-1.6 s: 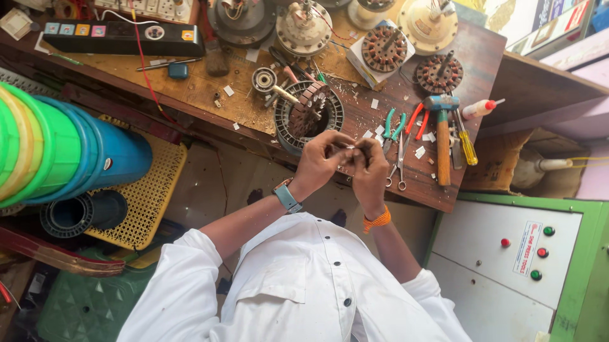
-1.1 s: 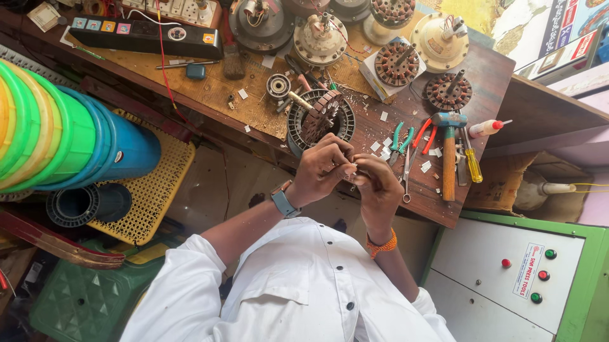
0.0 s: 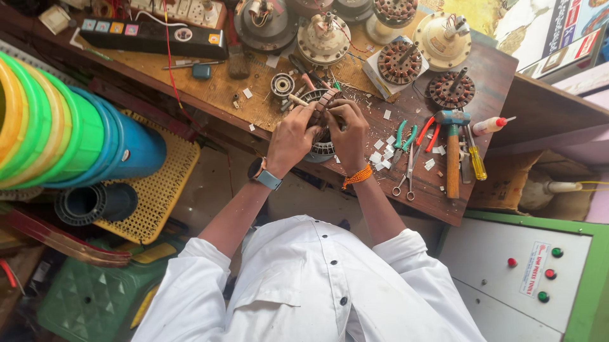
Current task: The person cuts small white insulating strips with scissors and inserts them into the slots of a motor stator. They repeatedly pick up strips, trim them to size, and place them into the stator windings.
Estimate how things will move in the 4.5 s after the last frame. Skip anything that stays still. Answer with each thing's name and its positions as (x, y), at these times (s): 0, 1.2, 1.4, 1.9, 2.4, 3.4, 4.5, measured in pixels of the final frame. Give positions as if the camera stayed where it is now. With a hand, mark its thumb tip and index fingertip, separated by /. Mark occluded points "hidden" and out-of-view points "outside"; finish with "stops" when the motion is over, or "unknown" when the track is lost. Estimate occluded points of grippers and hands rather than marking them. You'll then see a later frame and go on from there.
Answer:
steel scissors: (408, 172) (408, 172) (408, 172) (408, 172) (414, 173) (384, 183) (374, 182)
small white insulating strip: hidden hidden hidden (378, 166) (385, 171) (381, 155) (367, 153)
left hand: (319, 130)/(315, 101) (301, 133)/(301, 117) (284, 133)/(288, 130) (371, 179)/(380, 161) (384, 170)/(384, 164) (380, 150)/(383, 138) (365, 149)/(369, 149)
right hand: (328, 113)/(331, 111) (348, 119)/(347, 111) (344, 122)/(343, 113) (381, 156)/(382, 157) (402, 180)/(414, 185) (372, 236)/(344, 214) (365, 232)/(345, 216)

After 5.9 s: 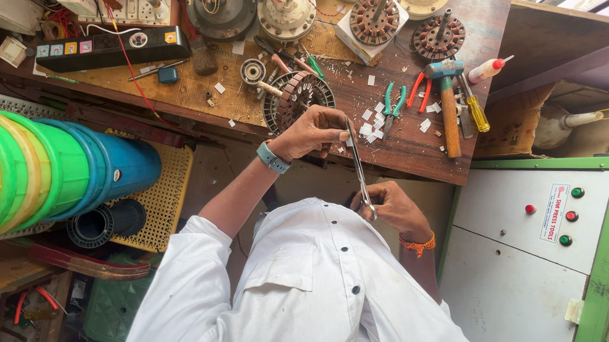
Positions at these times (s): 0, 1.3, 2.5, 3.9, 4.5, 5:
steel scissors: (360, 169) (362, 160) (359, 171) (408, 133) stops
small white insulating strip: (349, 139) (353, 130) (346, 143) (339, 143) (351, 126) (352, 153)
left hand: (346, 134)/(351, 134) (351, 126)/(350, 120) (346, 142)/(349, 139) (336, 142)/(337, 139) (346, 130)/(348, 124) (350, 166)/(341, 158)
right hand: (358, 219)/(355, 211) (355, 209)/(342, 185) (360, 223)/(353, 206) (397, 135)/(397, 129) (353, 129)/(358, 123) (355, 153)/(356, 149)

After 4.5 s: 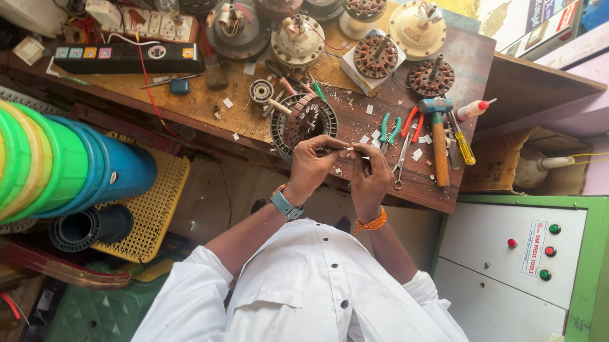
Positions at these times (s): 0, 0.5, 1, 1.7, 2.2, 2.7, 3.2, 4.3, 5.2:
steel scissors: (402, 159) (402, 159) (402, 159) (402, 159) (402, 159) (402, 159) (402, 159) (402, 159) (400, 181)
small white insulating strip: (350, 148) (350, 172) (345, 164) (307, 117) hidden hidden hidden hidden hidden
small white insulating strip: hidden hidden hidden hidden hidden hidden (341, 155) (371, 186) (358, 156)
left hand: (345, 152)/(347, 146) (347, 184)/(340, 175) (340, 167)/(338, 165) (300, 135)/(296, 110) (315, 126)/(301, 103) (305, 120)/(290, 102) (299, 121)/(286, 115) (366, 181)/(368, 176) (356, 156)/(353, 151)
right hand: (352, 151)/(356, 146) (352, 173)/(353, 170) (343, 169)/(346, 166) (312, 120)/(313, 120) (341, 130)/(340, 124) (383, 126)/(382, 124) (339, 165)/(343, 146) (374, 185)/(377, 191) (389, 201)/(401, 189)

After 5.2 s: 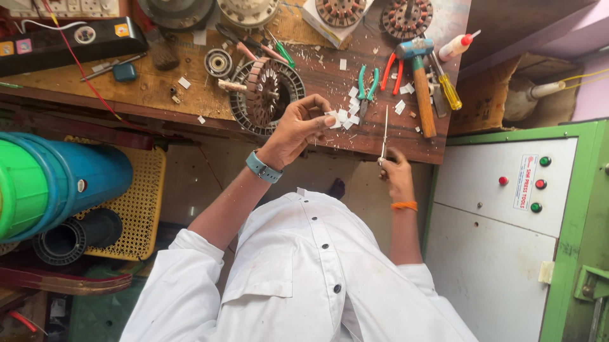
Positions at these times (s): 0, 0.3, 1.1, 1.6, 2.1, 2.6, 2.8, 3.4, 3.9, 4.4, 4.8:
steel scissors: (384, 136) (338, 153) (327, 151) (329, 156) (334, 163) (382, 137) (385, 116) (379, 113) stops
small white insulating strip: (333, 119) (330, 116) (317, 115) (316, 125) (316, 133) (304, 123) (310, 130) (327, 117) (329, 144) (329, 124) (286, 103)
left hand: (330, 119)/(327, 113) (331, 115)/(330, 105) (318, 115)/(321, 112) (315, 121)/(320, 120) (312, 126)/(318, 126) (303, 128)/(309, 113) (306, 128)/(307, 121) (323, 122)/(323, 117) (330, 154)/(320, 145) (324, 130)/(319, 131) (272, 114)/(250, 90)
right hand: (376, 158)/(387, 144) (341, 200)/(321, 179) (330, 204)/(311, 186) (332, 205)/(325, 198) (344, 207)/(339, 202) (376, 153)/(381, 145) (378, 130)/(383, 123) (332, 120)/(335, 113) (331, 140)/(334, 136) (327, 133)/(332, 130) (290, 108)/(294, 106)

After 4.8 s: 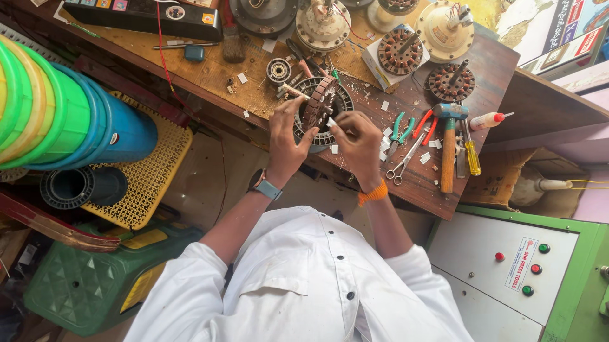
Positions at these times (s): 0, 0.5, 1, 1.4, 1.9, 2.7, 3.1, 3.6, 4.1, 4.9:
steel scissors: (406, 159) (406, 159) (406, 159) (406, 159) (406, 159) (406, 159) (406, 159) (406, 159) (407, 159) (397, 189)
small white insulating strip: (331, 123) (328, 97) (326, 98) (330, 100) hidden hidden hidden hidden hidden hidden
small white insulating strip: hidden hidden hidden hidden hidden (376, 144) (369, 173) (369, 171) (364, 162) (356, 156)
left hand: (316, 128)/(305, 101) (320, 112)/(316, 84) (320, 114)/(316, 84) (322, 114)/(316, 86) (318, 117)/(313, 92) (312, 128)/(317, 119) (363, 172)/(372, 162) (367, 175)/(368, 169) (363, 166)/(361, 164) (355, 161)/(359, 159)
right hand: (333, 128)/(337, 127) (330, 100)/(332, 101) (328, 100)/(332, 101) (333, 103)/(334, 97) (370, 133)/(372, 130) (366, 143)/(362, 149) (373, 177)/(368, 194) (372, 177)/(361, 180) (395, 171)/(399, 173) (389, 202)/(407, 192)

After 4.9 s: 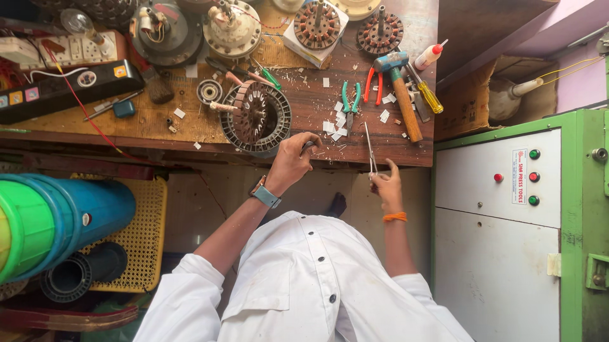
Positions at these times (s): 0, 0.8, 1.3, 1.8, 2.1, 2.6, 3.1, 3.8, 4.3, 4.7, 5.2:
steel scissors: (371, 155) (315, 160) (302, 177) (399, 162) (417, 171) (417, 162) (384, 142) (365, 142) (337, 159) (333, 157) (331, 167)
small white insulating strip: (310, 143) (303, 120) (339, 145) (339, 145) (339, 145) (353, 154) (345, 164) (335, 137) (323, 129) (315, 131) (306, 146)
left hand: (315, 147)/(319, 143) (294, 115)/(298, 105) (309, 134)/(322, 131) (306, 170)/(305, 163) (332, 164)/(338, 145) (346, 166)/(355, 152) (347, 164)/(354, 149) (337, 134)/(334, 114) (323, 123)/(329, 118) (319, 122)/(326, 119) (314, 135)/(318, 135)
right hand: (370, 170)/(383, 153) (319, 208)/(300, 192) (314, 224)/(296, 206) (374, 170)/(372, 163) (391, 180)/(390, 175) (386, 181)/(386, 171) (352, 168)/(358, 158) (350, 172)/(340, 158) (345, 204)/(324, 194) (330, 200)/(325, 191) (337, 210)/(336, 206)

